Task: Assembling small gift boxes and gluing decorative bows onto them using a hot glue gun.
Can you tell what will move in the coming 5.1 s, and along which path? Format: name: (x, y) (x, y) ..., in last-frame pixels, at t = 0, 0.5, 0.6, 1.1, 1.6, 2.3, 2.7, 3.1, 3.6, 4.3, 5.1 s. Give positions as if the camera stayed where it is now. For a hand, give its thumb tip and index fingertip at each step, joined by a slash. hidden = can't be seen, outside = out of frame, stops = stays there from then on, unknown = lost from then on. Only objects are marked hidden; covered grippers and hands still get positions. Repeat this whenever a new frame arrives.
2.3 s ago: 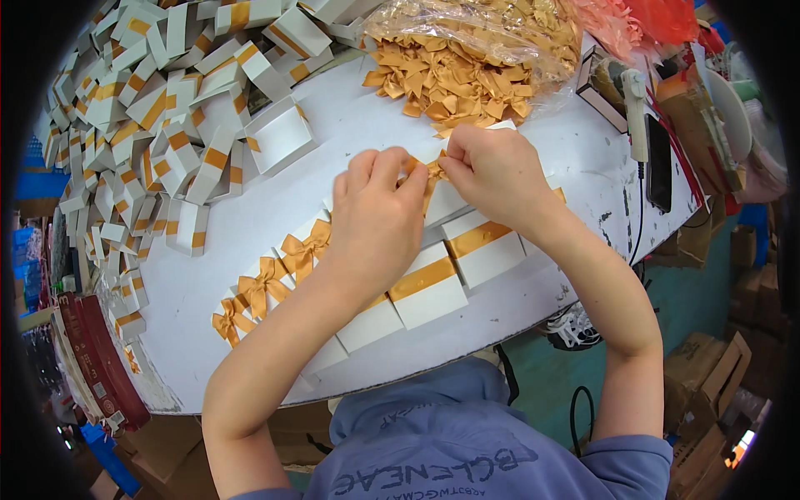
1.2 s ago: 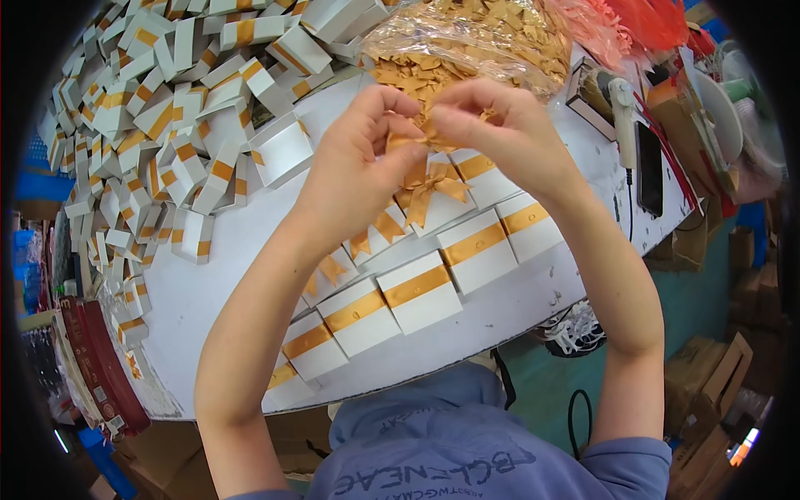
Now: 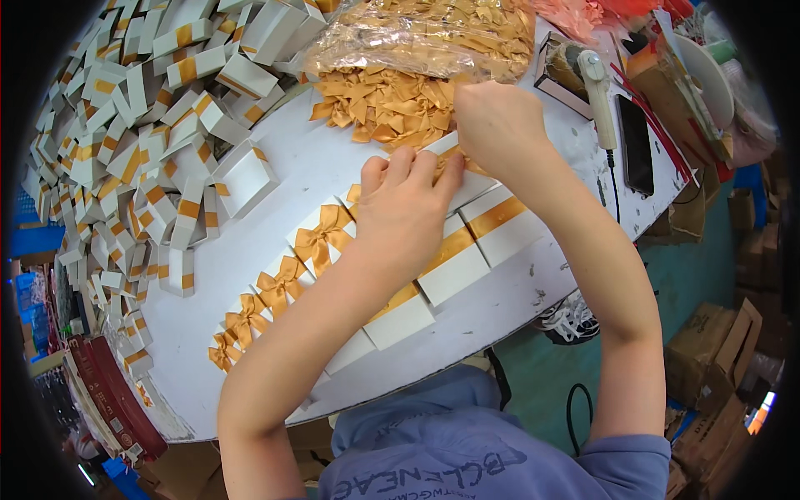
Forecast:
gold ribbon bow: hidden (431, 96) (379, 102) (238, 221) (239, 336) (289, 373) (300, 371) (297, 378) (276, 381) stops
gold ribbon bow: hidden hidden hidden hidden hidden hidden hidden (343, 165) (222, 336) (250, 382) (262, 387)
left hand: (435, 196)/(451, 163) (341, 192)/(333, 166) (320, 208)/(307, 182) (222, 252)/(194, 239) (225, 365)/(205, 370) (272, 400)/(265, 388) (281, 404)/(273, 388) (281, 410)/(276, 388) (257, 330)/(230, 299) (269, 372)/(246, 362) (284, 381)/(254, 375)
right hand: (460, 110)/(469, 111) (435, 100)/(434, 95) (392, 105)/(399, 98) (201, 215)/(228, 239) (216, 359)/(225, 352) (276, 383)/(289, 384) (277, 351)/(279, 350) (364, 153)/(372, 143) (239, 319)/(254, 314) (257, 350)/(272, 354) (276, 367)/(281, 363)

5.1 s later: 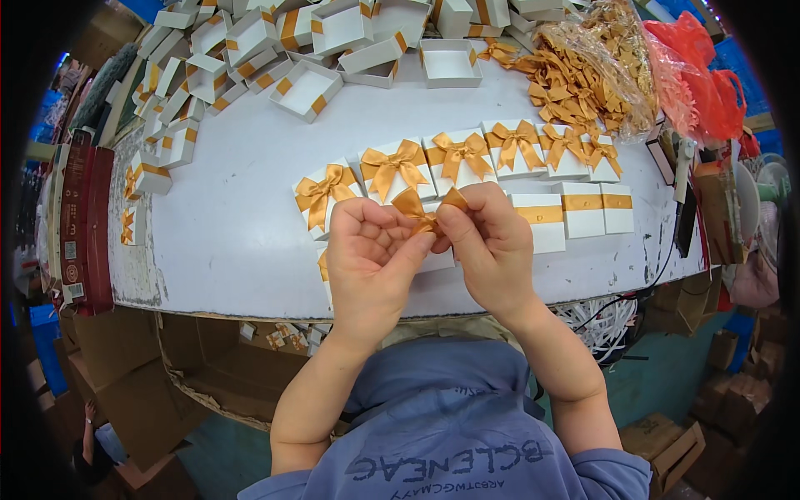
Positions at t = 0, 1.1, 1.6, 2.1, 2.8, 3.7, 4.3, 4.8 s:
gold ribbon bow: (430, 217) (419, 230) (417, 239) (409, 233) stops
gold ribbon bow: hidden hidden (548, 95) (490, 128) (496, 218) (483, 218) (481, 223) (482, 214)
gold ribbon bow: hidden hidden hidden hidden hidden hidden (543, 104) (500, 67)
left hand: (427, 236)/(387, 215) (402, 250)/(405, 225) (386, 263)/(415, 231) (470, 134)/(444, 128) (498, 255)/(491, 221) (463, 236)/(469, 213) (441, 248)/(475, 220) (489, 168)/(484, 131)
right hand: (436, 213)/(445, 211) (431, 227)/(442, 229) (559, 96)/(561, 87) (499, 140)/(504, 145) (512, 237)/(506, 229) (499, 221)/(510, 229) (560, 113)/(557, 107) (523, 94)/(529, 95)

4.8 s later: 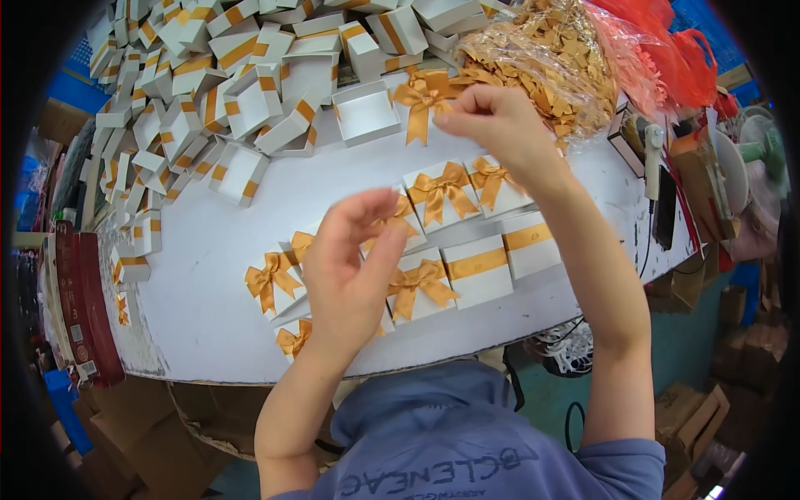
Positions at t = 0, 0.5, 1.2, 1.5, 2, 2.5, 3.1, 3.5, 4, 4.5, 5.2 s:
gold ribbon bow: (422, 100) (469, 254) (488, 259) (490, 258) (485, 252) stops
gold ribbon bow: hidden hidden hidden hidden (469, 108) (493, 219) (501, 223) (499, 230) (523, 242) (509, 240) (509, 240)
gold ribbon bow: hidden hidden hidden hidden hidden hidden hidden hidden (497, 120) (560, 173) (600, 225)
left hand: (405, 238)/(394, 199) (452, 248)/(449, 227) (468, 272)/(475, 253) (455, 281)/(461, 252) (457, 266)/(473, 225) (501, 218)/(504, 206) (515, 250)/(521, 231) (504, 256)/(519, 229) (507, 251)/(530, 222) (497, 179)/(481, 176) (558, 216)/(567, 207)
right hand: (445, 131)/(453, 129) (472, 248)/(475, 243) (486, 252)/(497, 256) (498, 230)/(509, 232) (499, 126)/(506, 124) (537, 221)/(530, 219) (541, 223)/(544, 225) (543, 211)/(550, 212) (500, 122)/(492, 115) (520, 198)/(513, 185) (584, 207)/(582, 210)

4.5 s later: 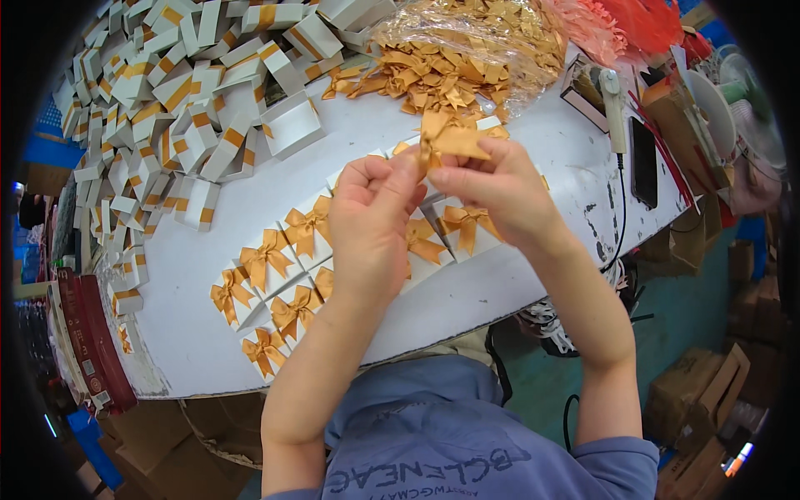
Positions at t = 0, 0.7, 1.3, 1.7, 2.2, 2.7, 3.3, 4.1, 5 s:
gold ribbon bow: (440, 141) (516, 190) (517, 193) (503, 191) (522, 202) stops
left hand: (402, 165)/(387, 165) (497, 190)/(507, 179) (505, 218)/(511, 189) (501, 230)/(513, 195) (499, 201)/(499, 164) (496, 182)/(484, 147) (491, 185)/(482, 149) (389, 226)/(353, 168) (268, 300)/(216, 252)
right hand: (432, 179)/(429, 166) (530, 175)/(530, 179) (524, 182)/(531, 180) (517, 231)/(531, 185) (532, 203)/(539, 153) (496, 132)/(500, 127) (489, 184)/(485, 128) (406, 212)/(396, 140) (286, 296)/(262, 221)

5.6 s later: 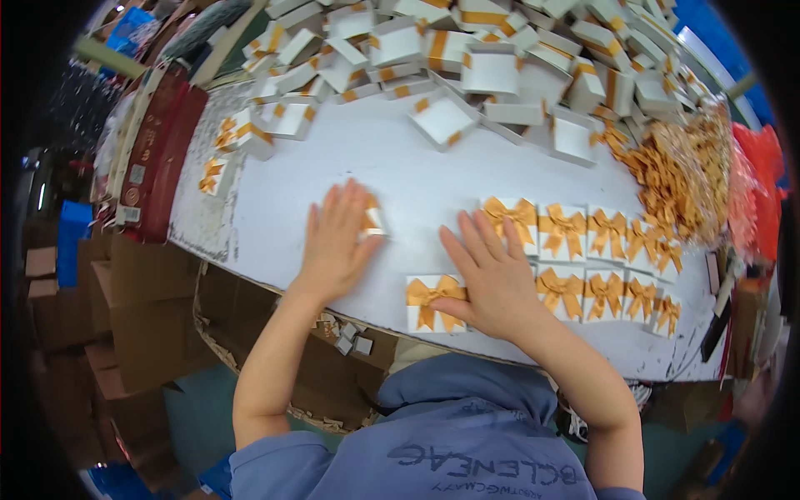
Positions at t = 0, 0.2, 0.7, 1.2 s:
white gift box with gold bow: (364, 215) (236, 221) (237, 196) (241, 148)
left hand: (370, 239)/(355, 190) (250, 229)/(227, 205) (217, 166)/(193, 148) (528, 293)/(519, 211)
right hand: (433, 304)/(448, 230) (435, 307)/(450, 236) (458, 293)/(477, 221) (530, 246)/(552, 195)

